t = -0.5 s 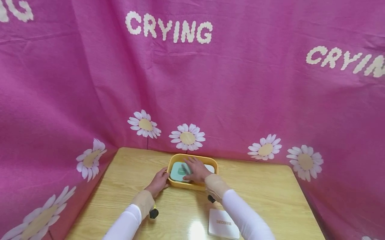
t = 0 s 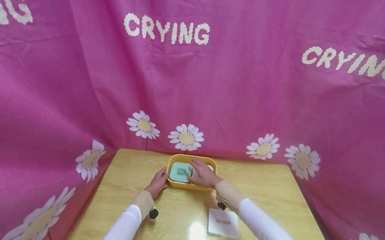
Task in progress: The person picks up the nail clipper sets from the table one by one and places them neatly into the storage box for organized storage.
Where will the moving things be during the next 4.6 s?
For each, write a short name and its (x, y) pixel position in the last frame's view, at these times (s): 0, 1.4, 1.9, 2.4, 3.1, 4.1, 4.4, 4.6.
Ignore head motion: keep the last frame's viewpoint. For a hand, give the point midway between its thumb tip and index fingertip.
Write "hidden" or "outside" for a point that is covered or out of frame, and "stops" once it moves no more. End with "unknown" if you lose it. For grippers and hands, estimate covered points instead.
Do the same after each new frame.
white square nail clipper case with gold lettering: (223, 223) (223, 223) (223, 222) (223, 221) (221, 219) (207, 187) (204, 179) (202, 176)
right hand: (191, 167) (217, 208) (215, 217) (215, 217) (214, 214) (203, 184) (202, 177) (200, 175)

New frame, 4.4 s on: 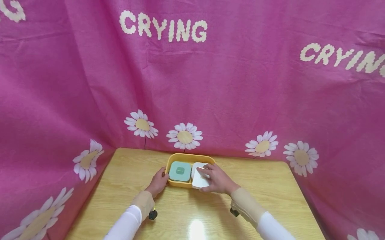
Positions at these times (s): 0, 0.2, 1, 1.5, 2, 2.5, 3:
white square nail clipper case with gold lettering: (203, 178) (201, 175) (197, 169) (199, 169) stops
right hand: (201, 176) (199, 174) (194, 167) (197, 167) (199, 169) stops

